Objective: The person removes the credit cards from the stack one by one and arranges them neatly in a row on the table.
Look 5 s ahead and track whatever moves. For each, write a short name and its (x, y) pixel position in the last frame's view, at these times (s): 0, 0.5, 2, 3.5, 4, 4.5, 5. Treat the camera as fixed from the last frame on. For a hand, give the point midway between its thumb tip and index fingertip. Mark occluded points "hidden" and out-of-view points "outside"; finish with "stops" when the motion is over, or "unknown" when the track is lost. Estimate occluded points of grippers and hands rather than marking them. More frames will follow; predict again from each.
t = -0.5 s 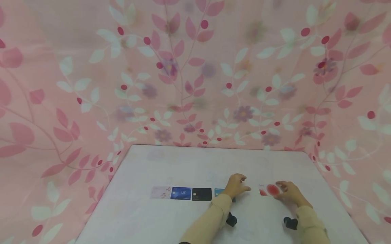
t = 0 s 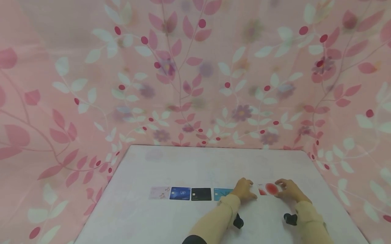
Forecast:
white card with red circles: (268, 189) (268, 190) (259, 190) (251, 194) (247, 194) stops
left hand: (254, 192) (259, 195) (251, 192) (242, 195) (239, 196) (239, 198) (237, 198)
right hand: (276, 191) (277, 191) (267, 193) (257, 197) (255, 197) (254, 200) (253, 200)

